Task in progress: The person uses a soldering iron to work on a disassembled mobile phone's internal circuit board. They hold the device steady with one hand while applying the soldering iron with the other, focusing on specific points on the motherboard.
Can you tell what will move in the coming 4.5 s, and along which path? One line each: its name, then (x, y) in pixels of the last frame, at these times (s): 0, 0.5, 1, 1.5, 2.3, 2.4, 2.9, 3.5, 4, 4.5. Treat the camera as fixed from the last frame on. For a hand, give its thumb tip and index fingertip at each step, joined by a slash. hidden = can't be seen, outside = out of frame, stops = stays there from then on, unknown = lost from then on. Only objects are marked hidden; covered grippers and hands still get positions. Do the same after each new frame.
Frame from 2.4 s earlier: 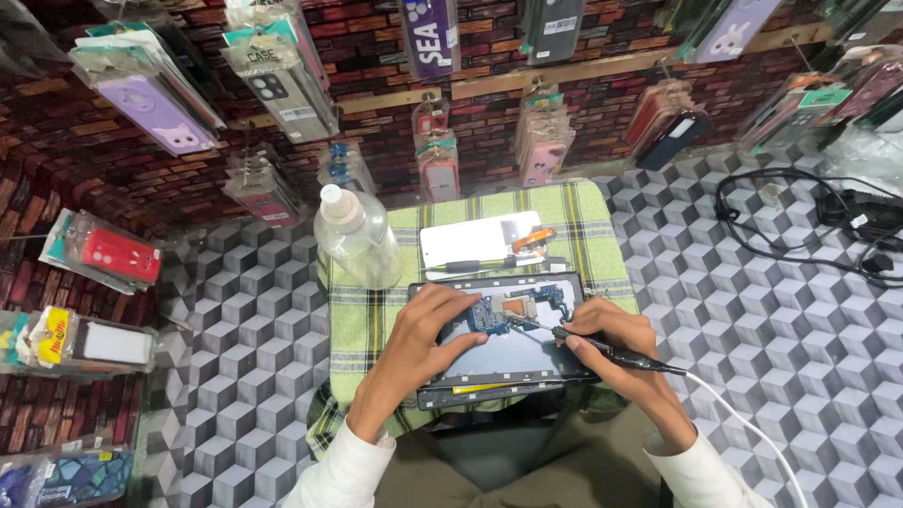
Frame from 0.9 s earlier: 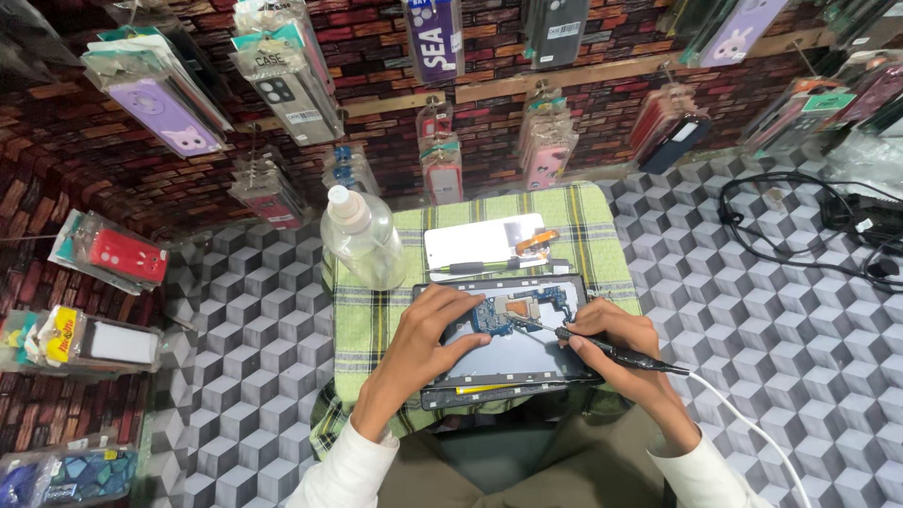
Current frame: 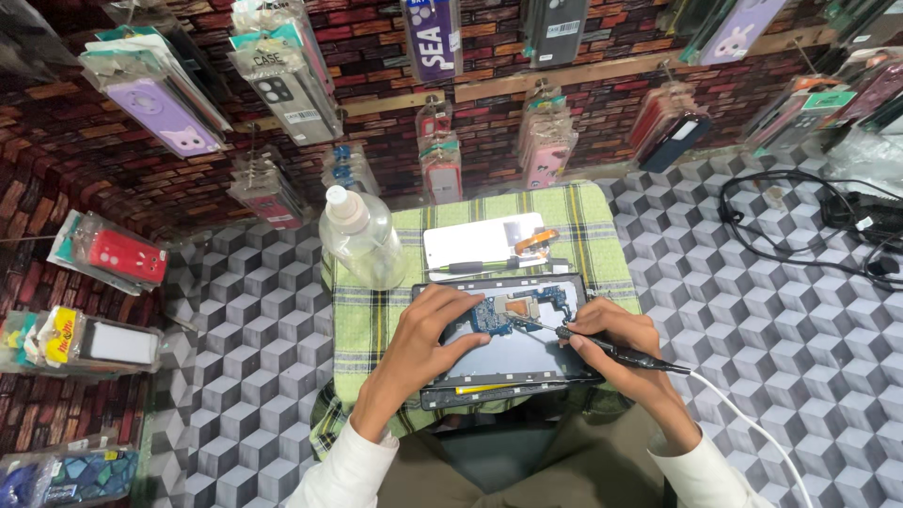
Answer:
black soldering iron with white cord: (611, 351) (610, 352) (610, 351) (610, 352) (612, 352) (612, 352) (609, 355) (599, 359) stops

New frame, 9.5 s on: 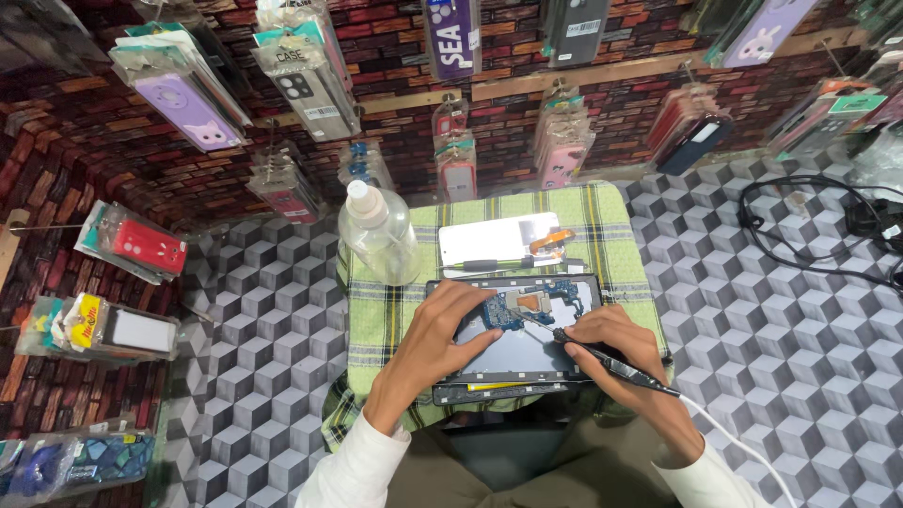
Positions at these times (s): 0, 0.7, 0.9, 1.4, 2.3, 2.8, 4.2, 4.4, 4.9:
black soldering iron with white cord: (601, 360) (590, 362) (587, 362) (583, 361) (575, 359) (571, 356) (578, 356) stops
left hand: (497, 336)/(492, 293) (497, 335)/(492, 292) (498, 336)/(493, 293) (497, 335)/(492, 288) (496, 336)/(492, 271) stops
right hand: (570, 347)/(572, 332) (562, 348)/(567, 337) (560, 348)/(565, 336) (558, 348)/(561, 336) (551, 350)/(554, 336) (548, 350)/(551, 334) (554, 346)/(558, 333) stops

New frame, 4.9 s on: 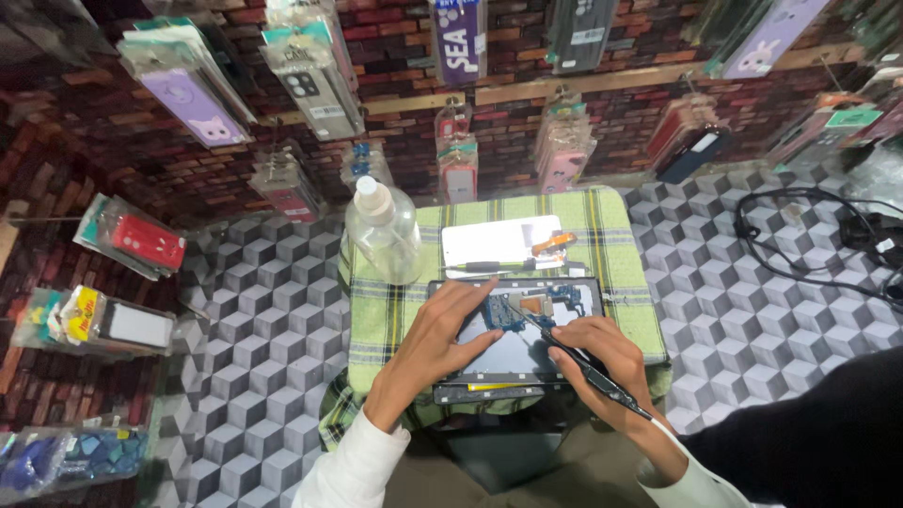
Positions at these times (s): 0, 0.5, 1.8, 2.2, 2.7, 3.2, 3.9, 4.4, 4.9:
left hand: (498, 336)/(496, 274) (496, 338)/(496, 280) (498, 335)/(496, 289) (497, 337)/(497, 289) (500, 333)/(498, 289) (501, 332)/(500, 286) (492, 336)/(493, 290) stops

